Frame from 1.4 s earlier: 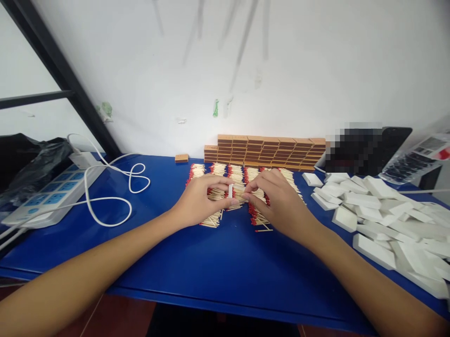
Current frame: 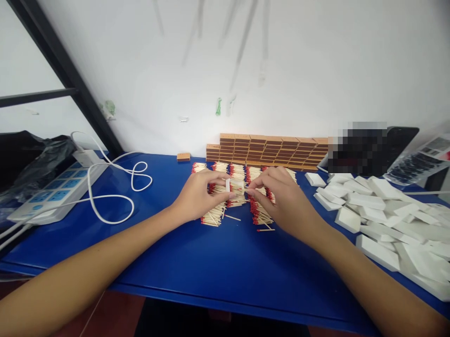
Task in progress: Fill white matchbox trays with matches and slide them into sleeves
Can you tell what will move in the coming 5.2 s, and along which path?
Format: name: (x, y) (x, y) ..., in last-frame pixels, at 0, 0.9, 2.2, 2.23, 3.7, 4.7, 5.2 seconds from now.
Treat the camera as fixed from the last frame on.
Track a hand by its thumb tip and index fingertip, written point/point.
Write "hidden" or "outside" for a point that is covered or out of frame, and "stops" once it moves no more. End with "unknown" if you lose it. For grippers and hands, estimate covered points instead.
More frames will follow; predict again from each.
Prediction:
white matchbox tray with matches: (236, 186) (234, 180) (242, 194) (242, 195) (233, 180) stops
red-tipped match: hidden (237, 220) (237, 220) (237, 220) (235, 219) (238, 210) (240, 191)
left hand: (238, 196)/(232, 180) (237, 190)/(229, 177) (243, 204)/(237, 187) (243, 204)/(237, 187) (234, 189)/(227, 175) stops
right hand: (251, 190)/(251, 193) (243, 212)/(247, 215) (252, 192)/(254, 195) (252, 192)/(254, 195) (243, 220)/(246, 224) (246, 207)/(246, 215) (250, 193)/(250, 198)

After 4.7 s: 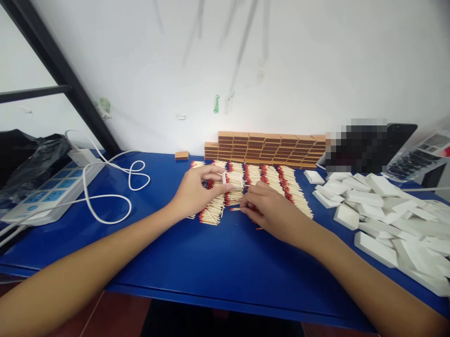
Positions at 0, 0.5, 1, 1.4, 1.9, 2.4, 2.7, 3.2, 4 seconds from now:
white matchbox tray with matches: (233, 179) (233, 182) (241, 192) (230, 177) (232, 181) (233, 180) (232, 179) (232, 180) (242, 192)
red-tipped match: (237, 209) (239, 190) hidden hidden hidden hidden hidden hidden hidden
left hand: (234, 188)/(226, 174) (234, 190)/(226, 176) (242, 202)/(236, 185) (233, 185)/(224, 172) (235, 189)/(226, 175) (235, 190)/(227, 175) (233, 188)/(225, 174) (234, 188)/(226, 174) (244, 202)/(237, 186)
right hand: (245, 206)/(245, 213) (249, 192)/(249, 197) (251, 186)/(250, 190) (243, 200)/(241, 204) (242, 205)/(237, 208) (242, 207)/(245, 213) (242, 209)/(243, 216) (241, 210)/(241, 217) (252, 185)/(251, 191)

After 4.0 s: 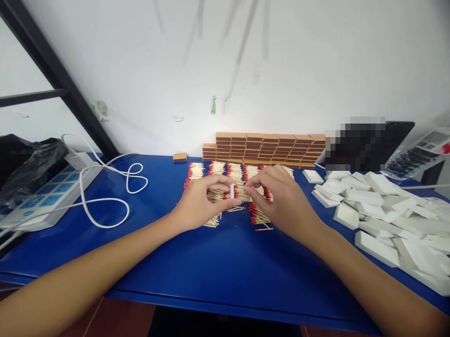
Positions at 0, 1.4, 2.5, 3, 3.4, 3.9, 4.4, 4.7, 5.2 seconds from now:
white matchbox tray with matches: (240, 193) (231, 179) (239, 192) (237, 191) (239, 191) (230, 178) stops
left hand: (243, 203)/(235, 187) (232, 188)/(224, 173) (242, 203)/(234, 188) (242, 200)/(234, 186) (242, 202)/(234, 186) (233, 188)/(224, 174) stops
right hand: (250, 186)/(249, 192) (242, 210)/(245, 217) (246, 192)/(244, 193) (247, 191)/(241, 191) (246, 192)/(246, 196) (248, 194)/(249, 199) (243, 208)/(243, 210) (242, 210)/(238, 212) (240, 212)/(238, 214)

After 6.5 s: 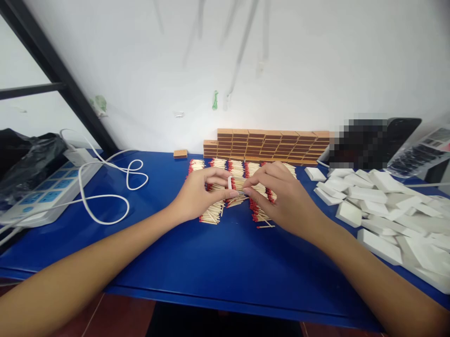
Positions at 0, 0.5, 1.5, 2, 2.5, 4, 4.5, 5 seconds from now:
white matchbox tray with matches: (238, 184) (237, 184) (238, 185) (232, 179) (230, 173) (247, 160) (248, 159) (238, 164)
orange matchbox sleeve: (210, 142) (210, 142) (210, 142) (210, 142) (210, 142) hidden (200, 141) (212, 158)
left hand: (240, 196)/(233, 181) (240, 194)/(232, 181) (240, 193)/(232, 180) (236, 189)/(226, 174) (231, 183)/(224, 171) unknown

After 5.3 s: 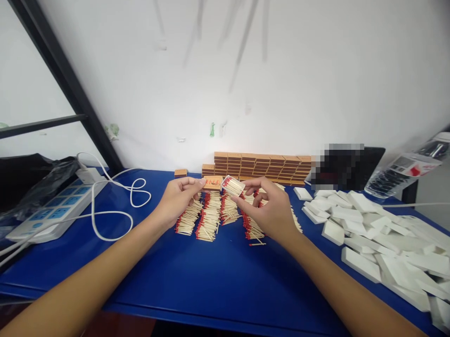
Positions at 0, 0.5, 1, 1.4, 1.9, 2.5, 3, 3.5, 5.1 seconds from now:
white matchbox tray with matches: (233, 186) (231, 189) (230, 190) (230, 191) (232, 189) (235, 187) (235, 190) (237, 195) hidden
orange matchbox sleeve: (212, 183) (214, 184) (213, 185) (214, 186) (215, 184) (219, 186) (217, 189) (220, 193) (179, 169)
left hand: (209, 179)/(204, 190) (210, 181)/(205, 190) (208, 180)/(205, 189) (209, 181)/(205, 189) (210, 182)/(209, 179) (213, 186)/(210, 182) (216, 200)/(210, 184) (217, 202)/(211, 187) (178, 172)/(173, 169)
right hand: (234, 197)/(242, 187) (232, 200)/(238, 190) (231, 202)/(237, 190) (230, 204)/(235, 189) (232, 200)/(238, 187) (235, 195)/(242, 186) (235, 195)/(241, 188) (232, 197)/(236, 195) (237, 197)/(234, 201)

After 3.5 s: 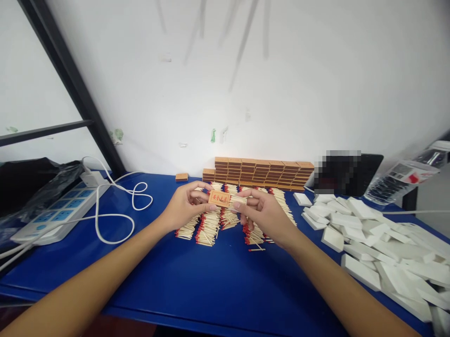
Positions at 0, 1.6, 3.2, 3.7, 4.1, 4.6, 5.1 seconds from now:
orange matchbox sleeve: (220, 198) (180, 174) stops
empty white matchbox tray: (302, 199) (302, 199) (302, 199) (302, 199) (302, 199) (301, 199) (292, 180)
left hand: (218, 208)/(212, 192) (180, 177)/(174, 174) (180, 179)/(175, 179) (180, 179)/(176, 179) (178, 178)/(173, 176) (190, 178)/(189, 173) (208, 192)/(207, 189)

